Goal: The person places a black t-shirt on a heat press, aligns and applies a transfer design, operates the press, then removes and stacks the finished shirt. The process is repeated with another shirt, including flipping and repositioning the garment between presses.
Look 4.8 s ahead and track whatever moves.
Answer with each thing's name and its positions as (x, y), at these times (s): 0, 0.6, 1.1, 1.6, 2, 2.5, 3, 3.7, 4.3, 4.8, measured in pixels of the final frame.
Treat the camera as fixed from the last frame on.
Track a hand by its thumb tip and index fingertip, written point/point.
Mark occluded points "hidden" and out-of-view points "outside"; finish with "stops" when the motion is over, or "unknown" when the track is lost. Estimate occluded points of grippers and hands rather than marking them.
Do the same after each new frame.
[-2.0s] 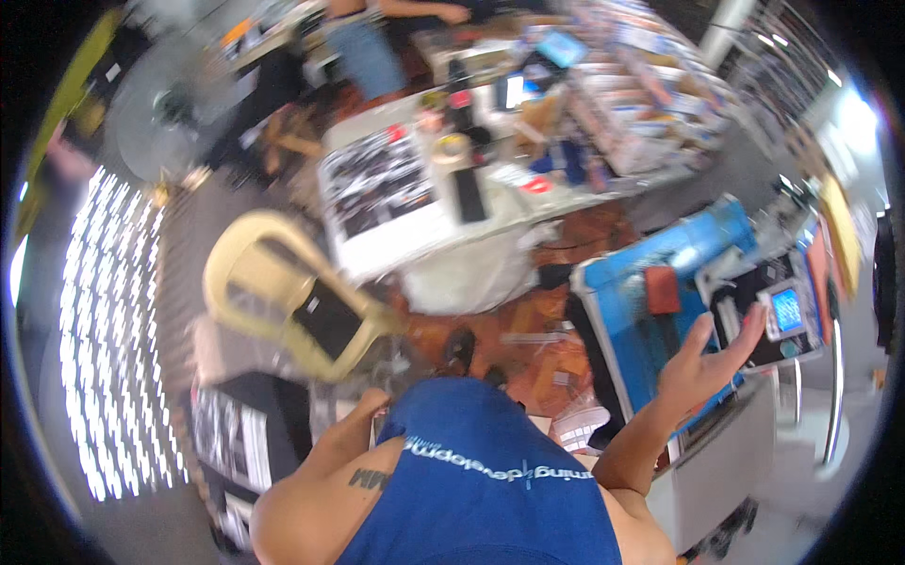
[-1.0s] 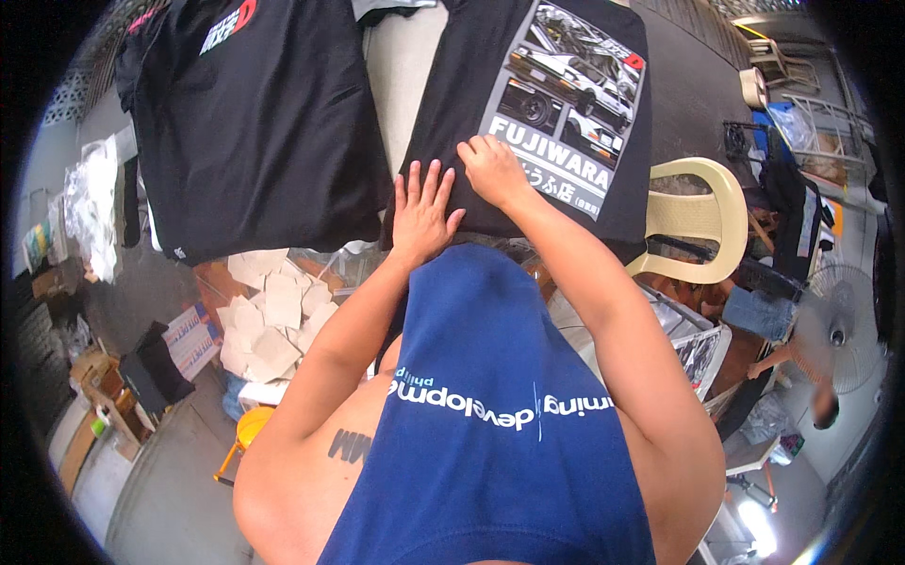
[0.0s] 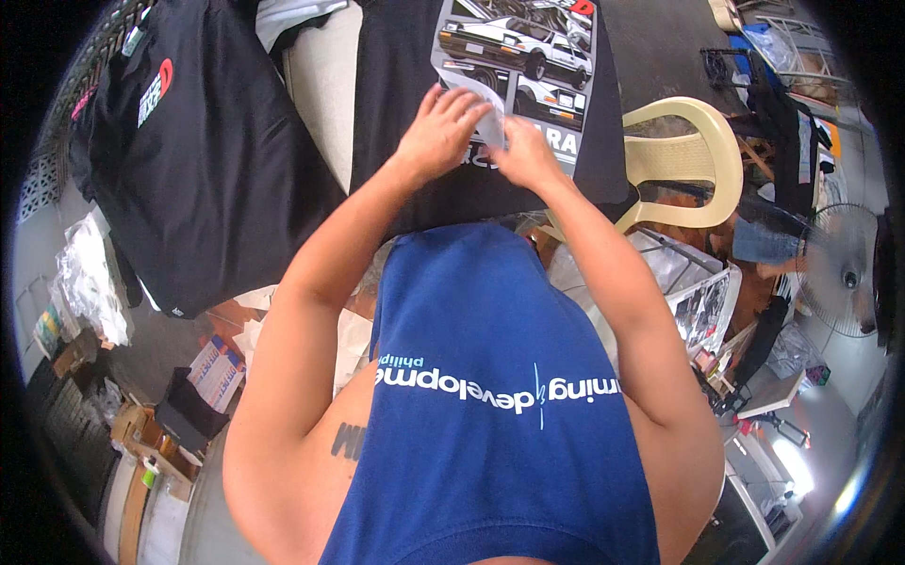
black t-shirt with Fujiwara car print: (488, 113) (488, 113) (468, 92) (494, 110) (649, 299) (562, 442) (435, 536) outside (410, 519) (400, 486)
large clear transfer film: (516, 78) (714, 128) (602, 359) (591, 382) hidden hidden hidden hidden hidden hidden
rectangular logo transfer film: hidden hidden hidden hidden (647, 279) (581, 408) (436, 527) (402, 509) (382, 497) (382, 486)
left hand: (467, 135)/(483, 107) (427, 178)/(429, 138) (348, 15)/(310, 9) (458, 17)/outside (575, 339)/(588, 328) (538, 447)/(567, 439) (504, 535)/(501, 540) outside (442, 481)/(439, 481) (416, 418)/(412, 406)
right hand: (487, 148)/(496, 118) (780, 206)/(782, 207) (508, 414)/(508, 414) (540, 391)/(542, 391) (642, 357)/(603, 324) (539, 457)/(543, 434) (375, 529)/(385, 536) outside (306, 495)/(312, 496) (367, 512)/(363, 510)

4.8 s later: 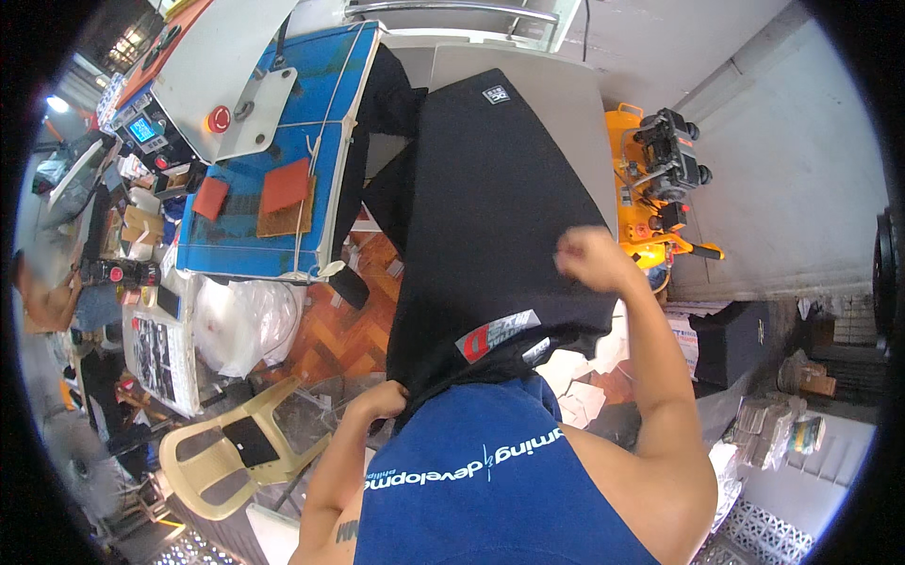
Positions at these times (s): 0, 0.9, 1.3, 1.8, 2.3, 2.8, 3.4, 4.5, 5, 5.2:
black t-shirt with Fujiwara car print: (495, 233) (493, 221) (497, 249) (499, 268) (500, 244) (385, 210) stops
small square transfer film: (496, 95) (569, 88) hidden hidden hidden hidden hidden hidden hidden hidden
rectangular logo transfer film: (498, 335) (498, 335) (493, 324) (496, 331) (549, 291) (631, 276) (604, 302) hidden hidden hidden
blue and white heat press head: (247, 134) (247, 134) (247, 134) (247, 134) (247, 134) (247, 134) (245, 113) (503, 94) stops
left hand: (398, 408)/(403, 406) (415, 376)/(423, 374) (426, 373)/(439, 344) (420, 379)/(443, 356) (426, 358)/(431, 342) (279, 305)/(267, 290) (219, 187)/(194, 158) (232, 350)/(226, 341) (214, 322)/(220, 317) (227, 318)/(227, 320)
right hand: (561, 262)/(569, 257) (574, 76)/(570, 81) (478, 349)/(485, 331) (518, 334)/(520, 332) (580, 293)/(582, 294) (662, 271)/(664, 272) (628, 293)/(631, 293) (215, 306)/(224, 297) (341, 219)/(349, 198) (550, 96)/(617, 104)

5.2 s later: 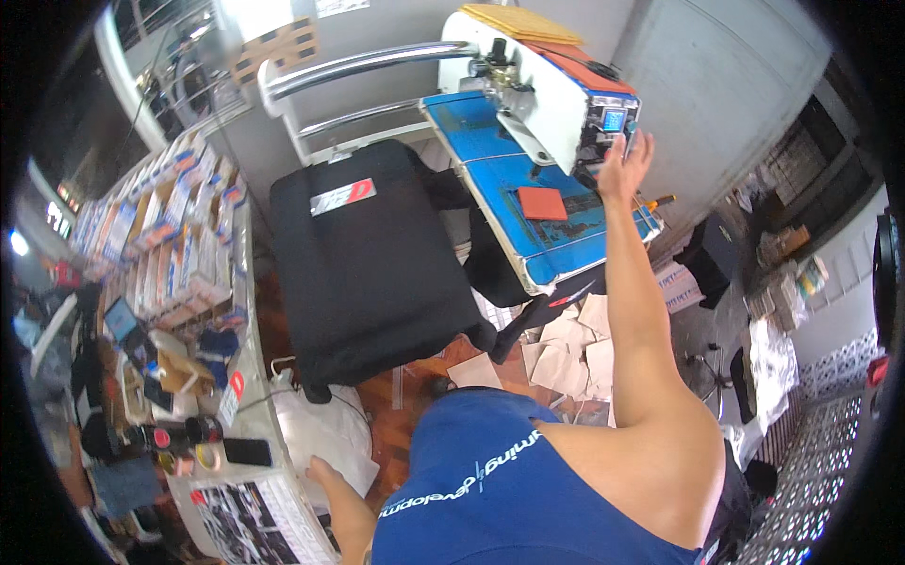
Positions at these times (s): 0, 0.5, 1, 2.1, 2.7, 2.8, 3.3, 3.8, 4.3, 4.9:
black t-shirt with red and white logo: (371, 266) (371, 266) (371, 266) (350, 261) (329, 92) (343, 113) (366, 256) (376, 263) (386, 238) (373, 227)
left hand: (312, 455)/(307, 460) (307, 420)/(313, 418) (298, 394)/(308, 391) (255, 322)/(266, 308) (148, 147)/(159, 139) (158, 187)/(162, 180) (273, 214)/(274, 211) (292, 180)/(291, 180) (338, 167)/(334, 161) (305, 277)/(298, 274)
right hand: (618, 138)/(638, 132) (634, 131)/(647, 132) (610, 160)/(625, 156) (396, 342)/(387, 314) (541, 45)/(524, 28) (558, 70)/(543, 56) (427, 160)/(430, 159) (426, 148)/(428, 149) (416, 139)/(425, 139) (461, 223)/(455, 232)

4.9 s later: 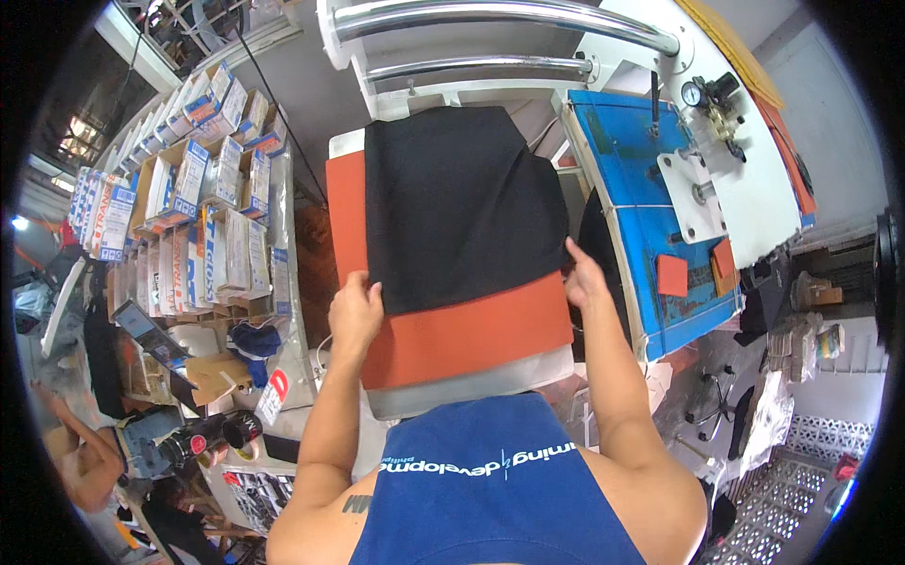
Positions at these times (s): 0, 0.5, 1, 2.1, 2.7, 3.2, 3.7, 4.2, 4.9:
black t-shirt with red and white logo: (460, 212) (478, 211) (463, 218) (466, 207) stops
left hand: (375, 285)/(364, 276) (403, 296)/(390, 294) (363, 145)/(359, 143) (399, 298)/(392, 305) (402, 318)/(409, 303) (287, 360)/(285, 352) (254, 204)/(244, 226) (227, 239)/(221, 226) (286, 248)/(293, 231)
right hand: (570, 238)/(557, 241) (600, 260)/(595, 268) (538, 140)/(541, 144) (574, 255)/(562, 263) (567, 236)/(551, 244) (543, 265)/(540, 255) (502, 369)/(503, 355) (529, 368)/(530, 356) (499, 353)/(500, 341)

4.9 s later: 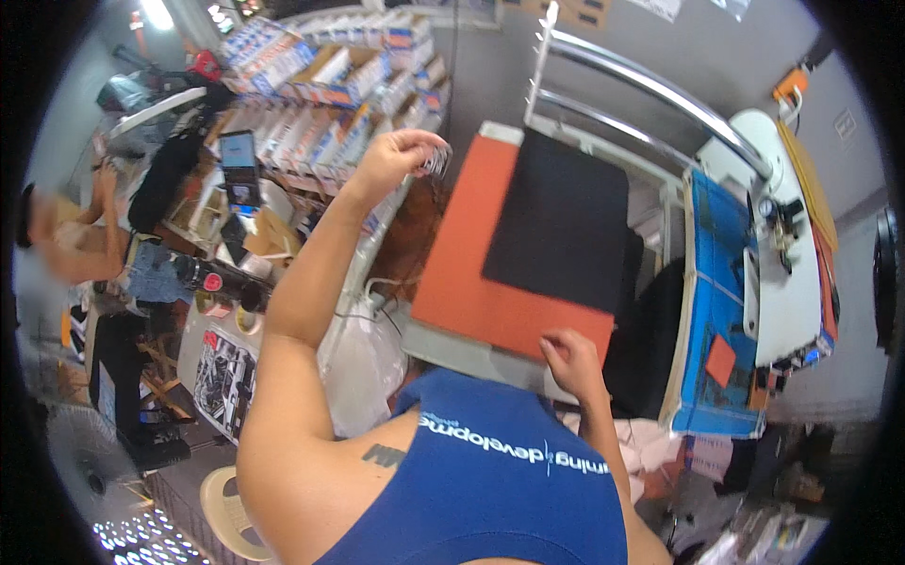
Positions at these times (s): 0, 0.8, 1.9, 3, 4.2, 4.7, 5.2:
blue and white heat press head: (749, 297) (749, 297) (749, 297) (749, 297) (753, 292) (676, 263) (578, 252)
small DC logo transfer label: (436, 161) (525, 261) (514, 251) (515, 252) (517, 248) (517, 248) hidden
left hand: (436, 160)/(447, 153) (477, 250)/(484, 244) (483, 253)/(505, 250) (484, 253)/(505, 251) (473, 281)/(492, 271) (379, 308)/(381, 296) (384, 424)/(381, 425)
right hand: (543, 342)/(547, 335) (535, 266)/(534, 274) (525, 259)/(528, 247) (526, 260)/(530, 250) (776, 360)/(771, 371) (682, 340)/(739, 343) (564, 301)/(660, 259)

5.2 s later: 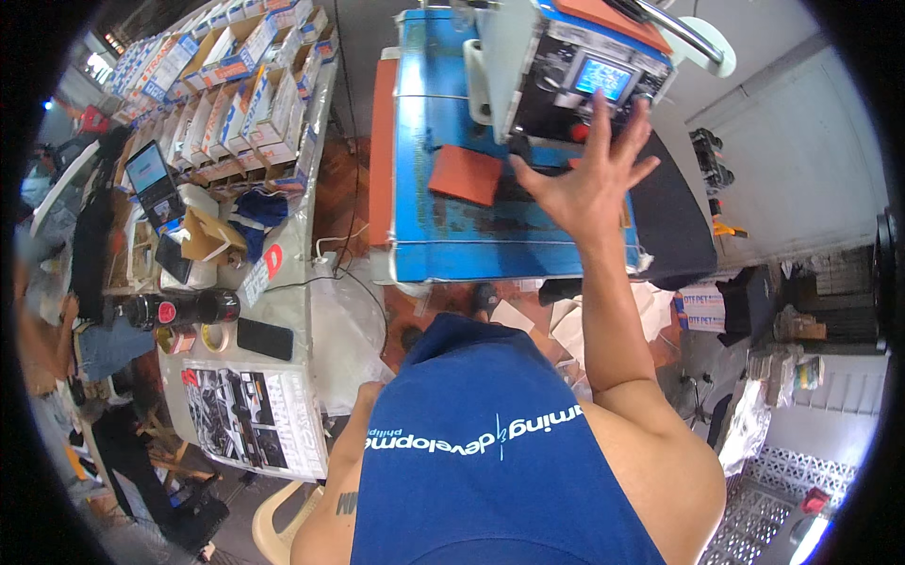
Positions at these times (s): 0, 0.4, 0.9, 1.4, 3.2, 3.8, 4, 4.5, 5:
black t-shirt with Fujiwara car print: (679, 219) (659, 204) (634, 203) (645, 392) outside (617, 544) stops
left hand: (386, 384)/(384, 387) (375, 372)/(368, 383) (519, 382)/(510, 377) (621, 381)/(605, 378) unknown
right hand: (522, 161)/(602, 88) (642, 201)/(647, 202) (653, 153)/(656, 153) (652, 384)/(641, 383) unknown

